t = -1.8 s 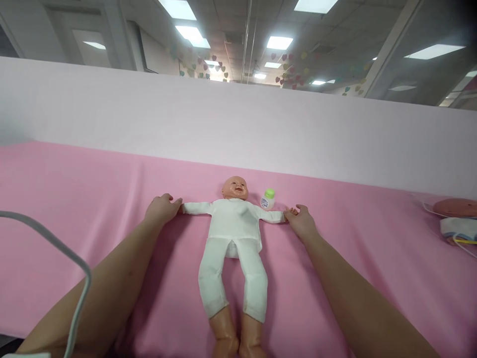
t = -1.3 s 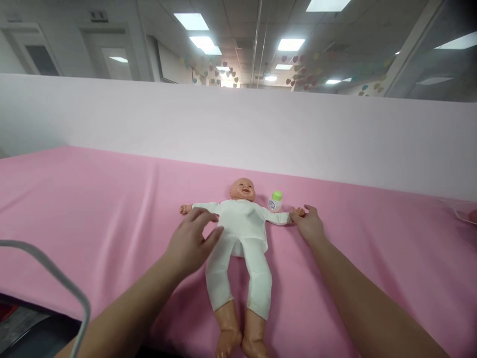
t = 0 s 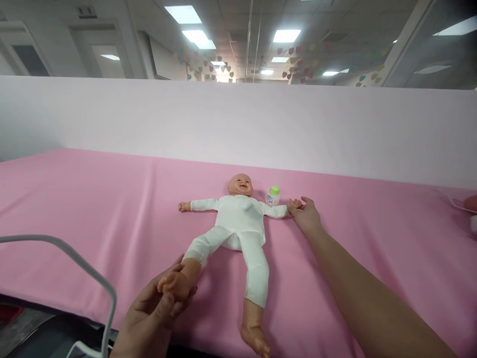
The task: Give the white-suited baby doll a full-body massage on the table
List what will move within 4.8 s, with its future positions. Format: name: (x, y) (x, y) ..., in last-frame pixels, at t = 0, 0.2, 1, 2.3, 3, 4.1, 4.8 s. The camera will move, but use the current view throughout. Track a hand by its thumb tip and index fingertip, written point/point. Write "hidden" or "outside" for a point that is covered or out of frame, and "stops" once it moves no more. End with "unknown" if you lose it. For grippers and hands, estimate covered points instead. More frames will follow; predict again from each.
left hand: (175, 285)/(181, 269) (185, 292)/(186, 271) (230, 251)/(235, 234) (209, 304)/(209, 287) (237, 254)/(237, 240) (206, 304)/(207, 283) (236, 284)/(234, 260)
right hand: (288, 205)/(302, 198) (289, 205)/(306, 197) (246, 210)/(238, 205) (291, 201)/(297, 198) (245, 215)/(236, 209) (287, 199)/(294, 192) (241, 220)/(240, 219)

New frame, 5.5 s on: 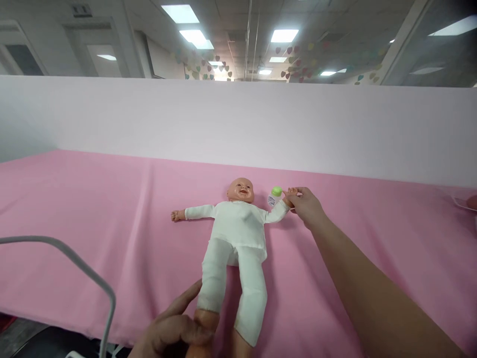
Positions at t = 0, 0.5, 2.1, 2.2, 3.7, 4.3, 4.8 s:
left hand: outside/(202, 341) (200, 356)/(198, 322) (203, 328)/(206, 309) (205, 321)/(209, 306) (197, 330)/(200, 305) (237, 282)/(243, 263) (206, 340)/(210, 307)

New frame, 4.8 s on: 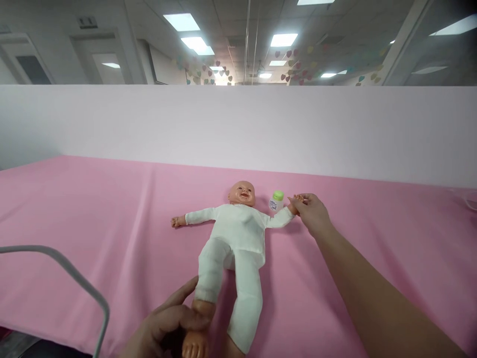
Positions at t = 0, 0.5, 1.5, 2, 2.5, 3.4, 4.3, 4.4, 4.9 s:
left hand: outside/(209, 323) (212, 343)/(218, 330) outside/(212, 339) (169, 354)/(194, 289) (178, 254)/(164, 230) (188, 223)/(182, 218) (235, 216)/(239, 218) (233, 224)/(238, 229) (206, 197)/(209, 201)

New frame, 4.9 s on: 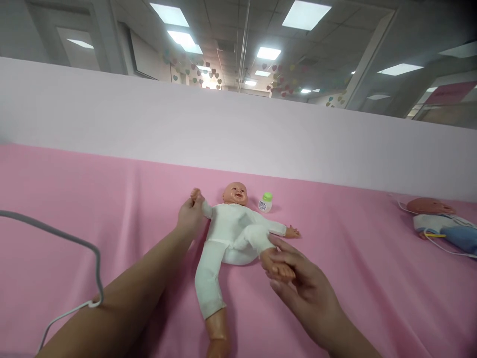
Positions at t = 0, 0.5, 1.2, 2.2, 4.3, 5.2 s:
left hand: (202, 197)/(204, 202) (201, 198)/(198, 197) (231, 222)/(240, 214) (199, 197)/(197, 198) (232, 220)/(235, 208) unknown

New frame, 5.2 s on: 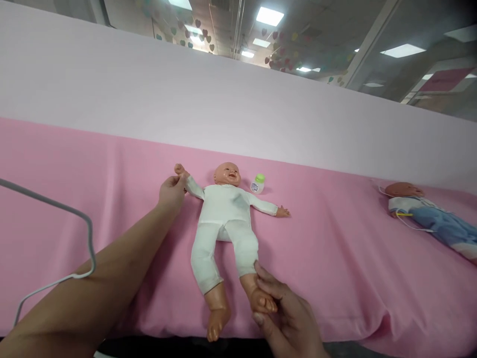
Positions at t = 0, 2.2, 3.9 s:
right hand: (256, 315)/(257, 282) (257, 290)/(256, 267) (264, 295)/(259, 273)

